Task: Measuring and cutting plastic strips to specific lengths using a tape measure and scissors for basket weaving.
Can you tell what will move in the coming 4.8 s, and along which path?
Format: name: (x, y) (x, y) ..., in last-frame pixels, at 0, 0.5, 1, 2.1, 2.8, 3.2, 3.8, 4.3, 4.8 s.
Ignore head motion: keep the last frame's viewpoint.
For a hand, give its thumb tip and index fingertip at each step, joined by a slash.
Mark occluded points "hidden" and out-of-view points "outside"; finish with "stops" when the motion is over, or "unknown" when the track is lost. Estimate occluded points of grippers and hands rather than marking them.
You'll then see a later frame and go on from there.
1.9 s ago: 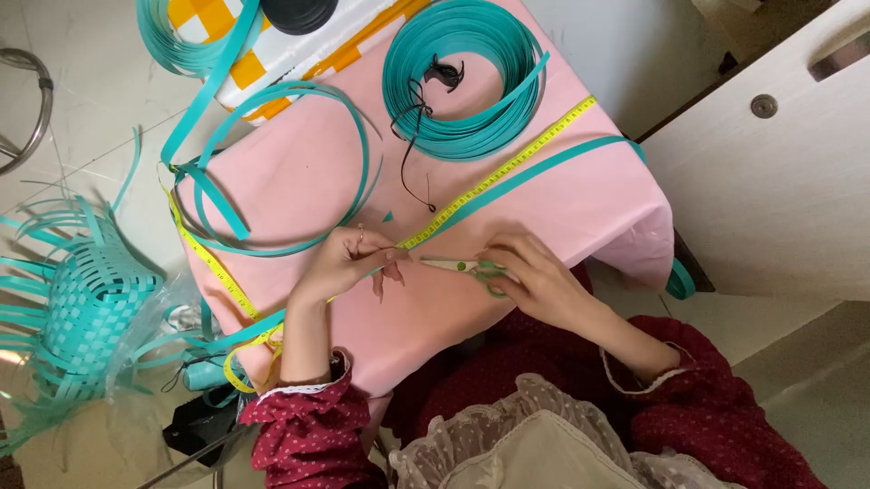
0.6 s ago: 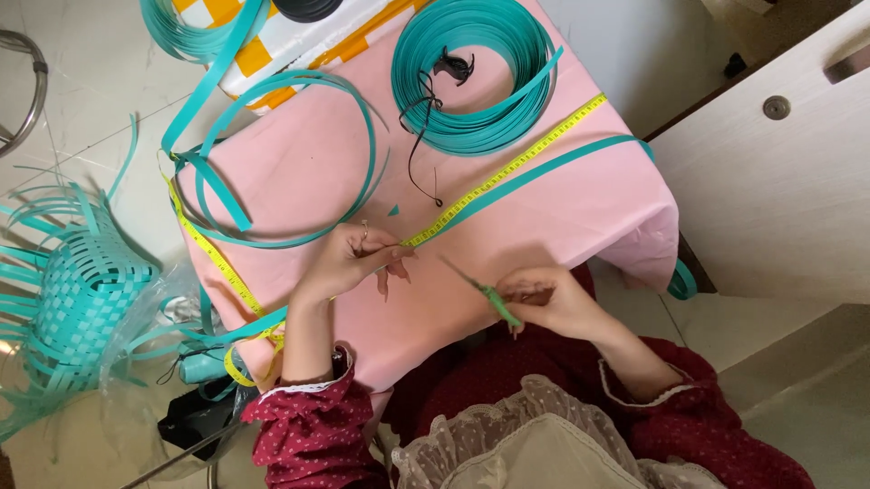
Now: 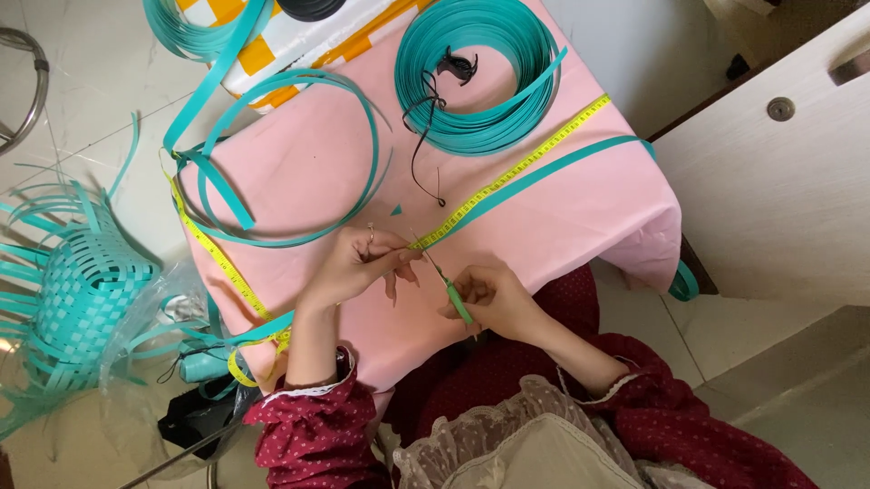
yellow tape measure: (430, 238) (429, 238) (428, 239) (419, 224) (415, 221) (417, 225) (419, 225) (421, 227) (425, 233)
long teal plastic strip: (484, 205) (484, 205) (482, 206) (479, 201) (480, 203) (481, 206) (482, 207) (482, 213) (485, 224)
left hand: (412, 258)/(419, 257) (410, 259)/(418, 260) (409, 258)/(417, 259) (390, 236)/(413, 238) (398, 249)/(407, 247) (401, 252)/(410, 255) (404, 253)/(412, 255) (407, 255)/(414, 261) (411, 263)/(418, 267)

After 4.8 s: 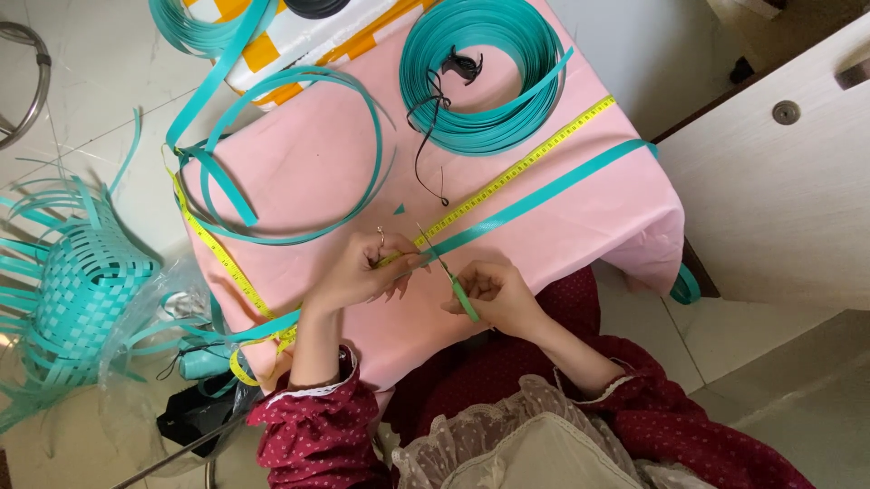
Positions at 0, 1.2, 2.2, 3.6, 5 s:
green-handled scissors: (455, 285) (454, 282) (460, 255) (462, 244) (462, 244)
yellow tape measure: (430, 232) (427, 228) (421, 221) (420, 262) (407, 278)
long teal plastic strip: (489, 224) (487, 216) (692, 269) stops
teal plastic strip: hidden hidden (275, 326) (299, 305) (209, 348)
left hand: (415, 262)/(422, 266) (412, 255)/(418, 257) (404, 242)/(413, 243) (310, 366)/(244, 328) (182, 401)/(177, 410)
right hand: (445, 302)/(456, 292) (443, 301)/(456, 297) (468, 285)/(469, 259) (613, 136)/(615, 147) (516, 168)/(521, 145)

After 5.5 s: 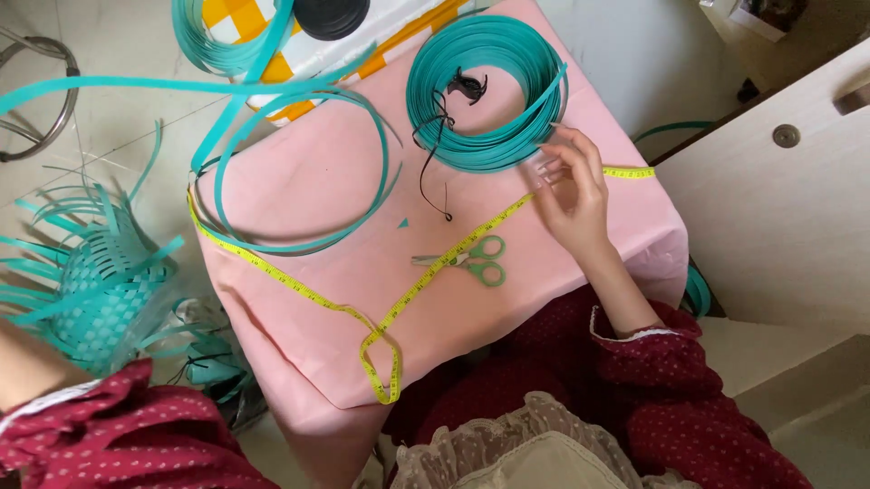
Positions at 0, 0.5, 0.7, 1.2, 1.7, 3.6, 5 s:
teal plastic strip: (247, 283) (273, 211) (284, 183) (334, 225) (333, 227) (292, 256) (284, 249)
right hand: (536, 174)/(545, 147) (538, 174)/(539, 159) (535, 176)/(536, 163) (536, 173)/(538, 161) (405, 128)/(379, 127) (244, 46)/(218, 40) (560, 231)/(554, 228)

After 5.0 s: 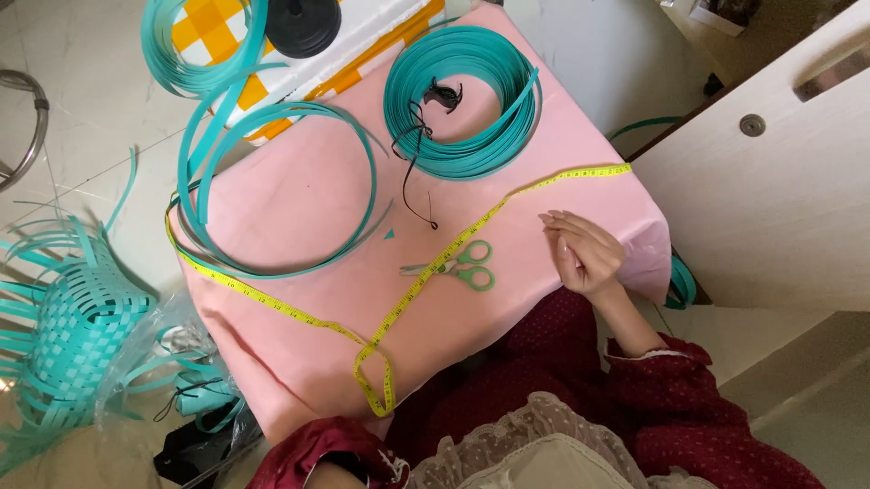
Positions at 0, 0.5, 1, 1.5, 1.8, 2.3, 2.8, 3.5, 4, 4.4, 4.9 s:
yellow tape measure: (408, 296) (408, 296) (408, 296) (408, 296) (408, 296) (408, 296) (408, 296) (408, 296) (408, 296) (379, 344) (478, 213)
long teal plastic strip: (681, 283) (681, 283) (671, 276) (749, 174) (490, 68) (491, 143) (440, 160) (493, 136) (481, 123) (462, 151) (459, 157)
right hand: (553, 238)/(546, 235) (565, 238)/(555, 235) (656, 252)/(665, 246) (731, 190)/(739, 202) (476, 149)/(495, 129) (381, 200)/(380, 186) (554, 50)/(556, 38) (373, 244)/(378, 236) (384, 189)/(398, 179) (381, 362)/(369, 347) (511, 204)/(506, 206)

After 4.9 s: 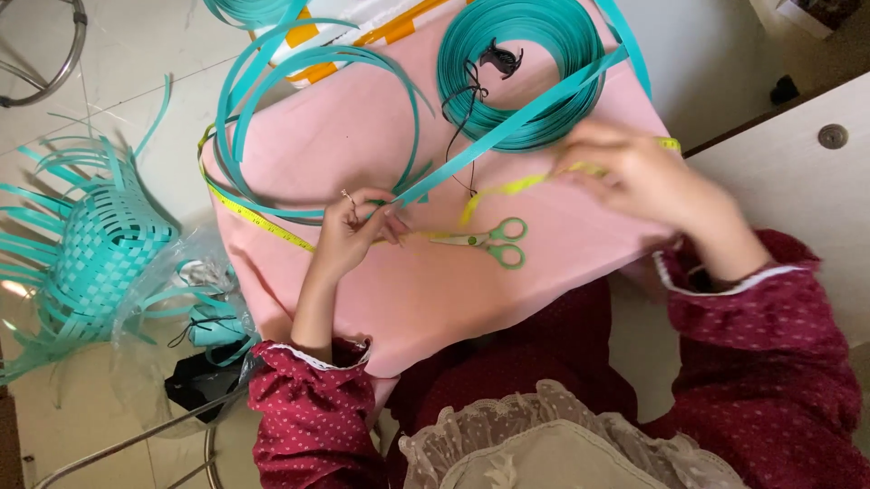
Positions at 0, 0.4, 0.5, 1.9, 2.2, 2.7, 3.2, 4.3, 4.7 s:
yellow tape measure: (523, 183) (633, 99) (573, 138) (546, 151) (521, 153) (517, 156) (476, 152) (487, 154) (479, 158)
long teal plastic strip: (517, 120) (517, 117) (518, 117) (532, 112) (542, 103) (542, 110) (566, 92) (550, 101) (542, 104)
left hand: (392, 208)/(396, 199) (387, 203)/(391, 199) (388, 202)/(390, 198) (393, 207)/(410, 196) (404, 212)/(417, 196) (426, 228)/(419, 221) (425, 236)/(419, 239) (423, 227)/(416, 227) (418, 226)/(412, 226)
right hand: (566, 176)/(559, 178) (811, 36)/outside (719, 65)/(711, 48) (455, 200)/(442, 196) (399, 164)/(392, 154) (414, 164)/(407, 159) (461, 88)/(459, 87) (472, 296)/(444, 282) (453, 381)/(369, 356)

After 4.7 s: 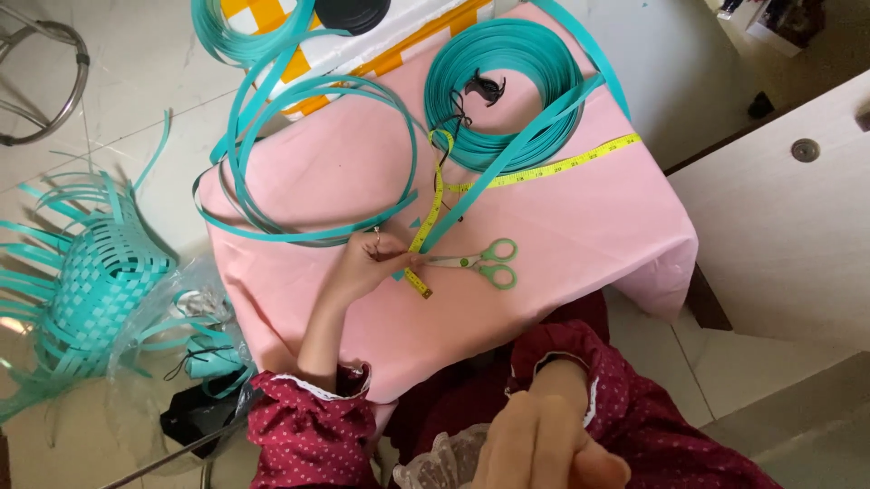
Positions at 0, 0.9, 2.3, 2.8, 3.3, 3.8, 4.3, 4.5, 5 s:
yellow tape measure: (469, 187) (479, 189) (495, 189) (504, 183) (503, 185) (499, 188) (506, 187) stops
left hand: (411, 257)/(405, 257) (434, 263)/(428, 264) (440, 262)/(434, 266) (437, 262)/(432, 266) (437, 260)/(432, 265) (433, 261)/(428, 265) (403, 257)/(393, 240) (401, 252)/(387, 214) (381, 228)/(385, 221)
right hand: (443, 428)/(360, 404) (570, 276)/(584, 222) (575, 271)/(587, 206) (625, 220)/(635, 175) (553, 258)/(566, 185) (504, 276)/(501, 202) (390, 242)/(399, 237) (391, 220)/(412, 222) (400, 198)/(411, 201)

